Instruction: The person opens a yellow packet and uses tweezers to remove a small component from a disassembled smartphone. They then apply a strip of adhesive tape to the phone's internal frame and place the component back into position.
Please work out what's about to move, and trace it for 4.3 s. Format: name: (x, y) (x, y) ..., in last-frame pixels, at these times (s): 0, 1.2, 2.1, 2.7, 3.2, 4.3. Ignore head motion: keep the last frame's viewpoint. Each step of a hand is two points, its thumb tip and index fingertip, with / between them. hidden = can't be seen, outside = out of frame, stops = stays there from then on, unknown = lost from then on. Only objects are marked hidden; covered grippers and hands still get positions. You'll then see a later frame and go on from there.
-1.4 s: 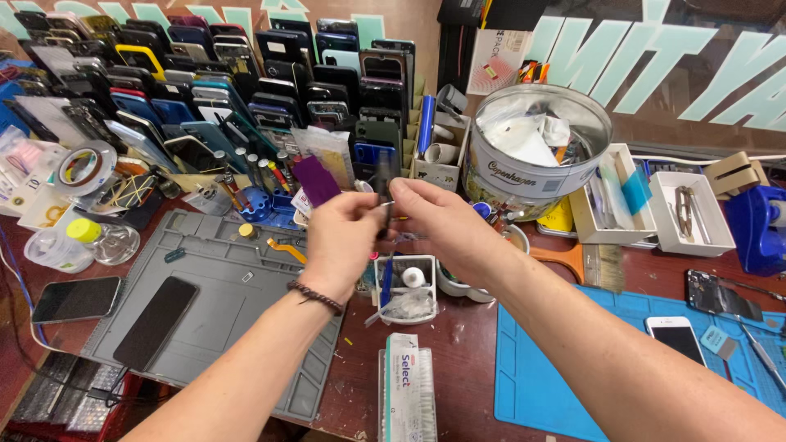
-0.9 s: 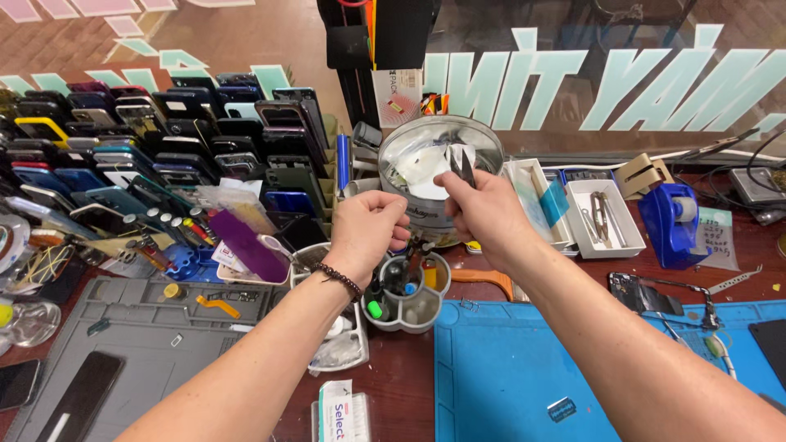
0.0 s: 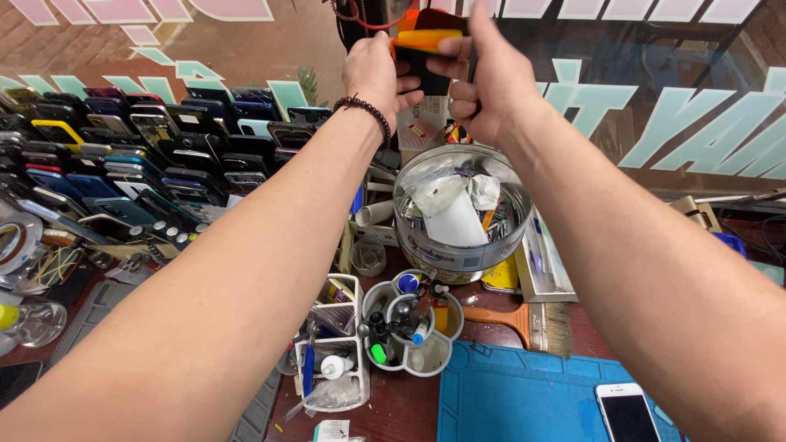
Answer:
black thread snips: hidden (479, 93) (465, 59) (482, 66) (485, 70) (463, 73)
stack of orange, yellow and black sheets: (427, 42) (424, 72) (421, 62) (426, 73) stops
left hand: (381, 36)/(394, 42) (375, 79)/(357, 76) (381, 42)/(369, 59) (413, 80)/(399, 82) (404, 87)/(396, 84) (402, 79)/(397, 79)
right hand: (483, 8)/(454, 48) (452, 83)/(455, 102) (429, 68)/(434, 67) (452, 57)/(448, 77) (442, 73)/(452, 79) (439, 77)/(439, 92)

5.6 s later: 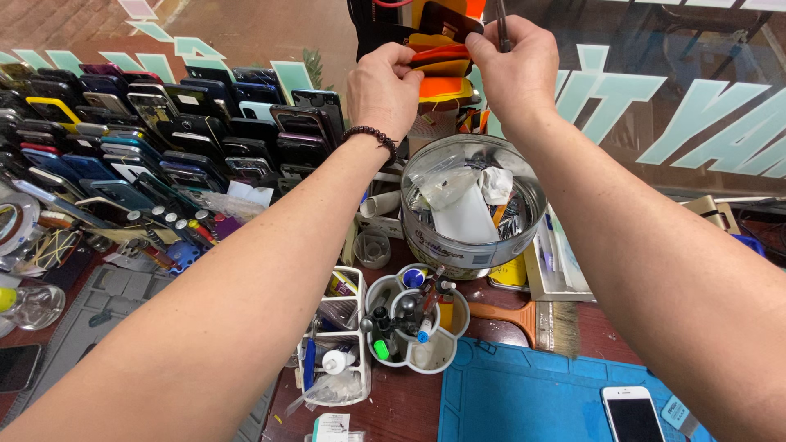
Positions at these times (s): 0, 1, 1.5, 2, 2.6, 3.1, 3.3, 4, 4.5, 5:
black thread snips: (502, 29) (488, 30) (495, 22) (512, 17) (486, 53) (445, 88) (416, 152) (500, 321) (538, 328) (388, 313)
yellow printed plastic sheet: hidden hidden hidden hidden (429, 32) (350, 109) (335, 178) (405, 311) (449, 315) (328, 319)
left hand: (418, 72)/(411, 57) (413, 80)/(411, 72) (414, 92)/(415, 84) (408, 64)/(410, 64) (389, 25)/(384, 20) (267, 95)/(265, 93) (267, 180)/(267, 173) (394, 319)/(406, 331) (439, 319)/(450, 315) (325, 305)/(332, 290)
right hand: (469, 35)/(476, 44) (461, 33)/(463, 39) (460, 34)/(474, 36) (483, 11)/(486, 21) (447, 66)/(471, 67) (414, 93)/(423, 116) (379, 176)/(380, 168) (465, 315)/(462, 309) (504, 334)/(495, 331) (353, 333)/(351, 329)

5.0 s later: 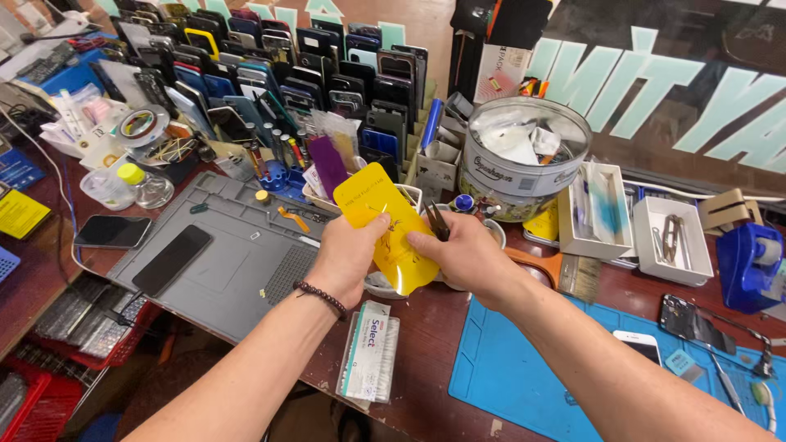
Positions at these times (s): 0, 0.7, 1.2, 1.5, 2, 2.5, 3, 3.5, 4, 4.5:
black thread snips: (438, 226) (303, 164) (287, 169) (308, 165) (353, 151) (539, 239) (750, 367) outside outside outside
yellow printed plastic sheet: (387, 227) (264, 161) (248, 166) (271, 164) (317, 132) (499, 192) (673, 301) outside outside outside
thin roll of adhesive tape: hidden hidden hidden hidden (260, 123) (390, 175) (534, 233) (694, 296) (763, 336) outside
left hand: (385, 217)/(391, 210) (241, 156)/(249, 166) (202, 165)/(188, 163) (199, 154)/(190, 150) (259, 117)/(275, 125) (475, 165)/(490, 185) (656, 258)/(651, 289) (712, 324)/(710, 320) (752, 342)/(728, 351) outside
right hand: (408, 235)/(404, 236) (279, 168)/(279, 173) (262, 172)/(265, 178) (283, 170)/(286, 176) (332, 140)/(329, 144) (518, 214)/(511, 227) (713, 340)/(681, 331) outside outside outside

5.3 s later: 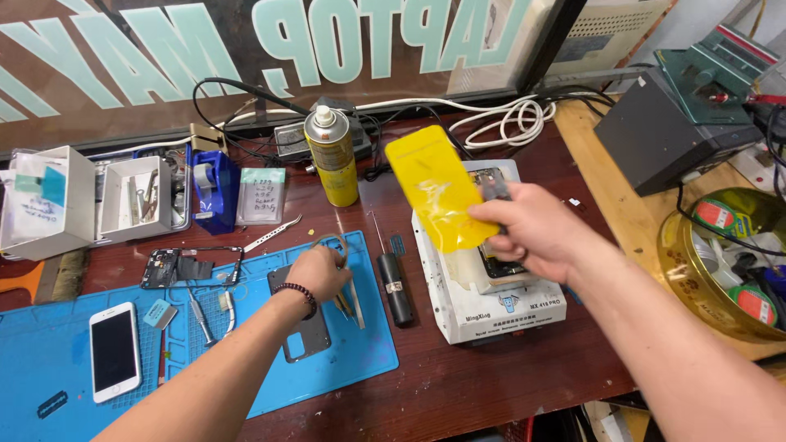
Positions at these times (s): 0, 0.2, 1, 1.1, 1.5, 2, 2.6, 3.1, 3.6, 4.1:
black thread snips: (494, 192) (439, 226) (421, 187) (419, 187) (428, 184) (426, 182) (410, 214) (404, 231) stops
yellow printed plastic sheet: (440, 188) (391, 224) (367, 272) (363, 265) (377, 273) (367, 239) (290, 209) (302, 214) stops
left hand: (348, 273)/(340, 267) (338, 201)/(347, 212) (361, 203)/(365, 200) (361, 200)/(367, 190) (379, 206)/(377, 199) (365, 193)/(347, 179) (344, 199)/(343, 195) (358, 203)/(358, 203) (360, 197)/(363, 197) (362, 197)/(360, 195)
right hand: (478, 212)/(474, 209) (419, 245)/(414, 244) (398, 215)/(396, 216) (394, 211)/(392, 210) (404, 208)/(402, 210) (403, 193)/(407, 197) (395, 181)/(374, 191) (395, 202)/(382, 208) (394, 199)/(381, 204) (396, 194)/(390, 201)

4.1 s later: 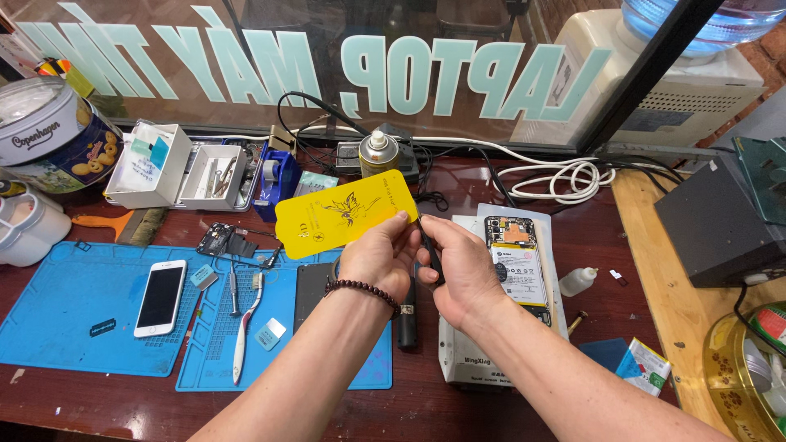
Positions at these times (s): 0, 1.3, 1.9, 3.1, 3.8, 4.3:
black thread snips: (430, 250) (432, 248) (430, 254) (409, 259) (415, 255) (420, 266)
yellow printed plastic sheet: (345, 215) (348, 222) (327, 199) (332, 208) (340, 205) (331, 197)
left hand: (399, 217)/(398, 214) (410, 224)/(406, 221) (370, 210)/(371, 212) (357, 238)/(371, 241) (357, 234)/(371, 235) (358, 232)/(364, 224)
right hand: (428, 220)/(421, 225) (426, 216)/(420, 218) (424, 223)/(415, 236) (399, 231)/(390, 241) (408, 224)/(402, 240) (410, 237)/(397, 251)

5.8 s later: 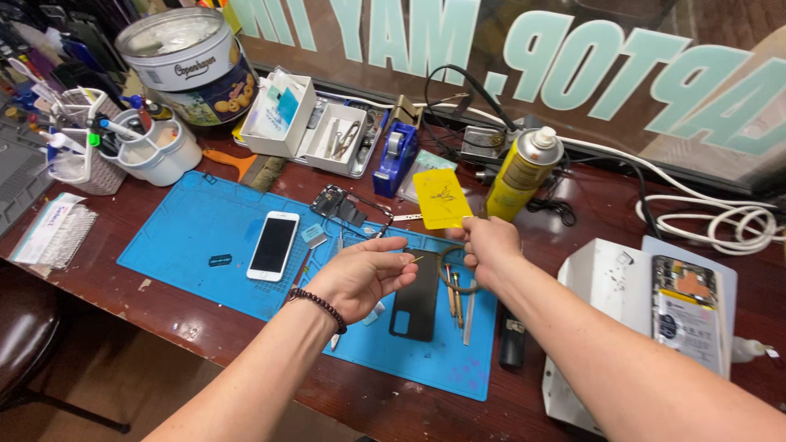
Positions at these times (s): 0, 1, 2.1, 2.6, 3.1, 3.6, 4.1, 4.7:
black thread snips: hidden (535, 231) (662, 306) (654, 303) (658, 302) (657, 300) (692, 313) (636, 318)
yellow printed plastic sheet: (442, 199) (429, 179) stops
thin yellow plastic strip: (415, 259) (502, 244) (596, 267) (595, 269) (600, 270) (600, 269) (605, 270) (608, 287)
left hand: (402, 258)/(404, 242) (501, 251)/(500, 240) (580, 257)/(571, 243) (584, 258)/(572, 243) (588, 260)/(576, 243) (587, 258)/(577, 247) (590, 264)/(582, 250) (598, 287)/(606, 280)
right hand: (466, 219)/(471, 217) (508, 243)/(502, 240) (666, 294)/(647, 303) (657, 291)/(642, 298) (659, 290)/(642, 298) (657, 289)/(637, 298) (701, 296)/(681, 307) (641, 306)/(623, 307)

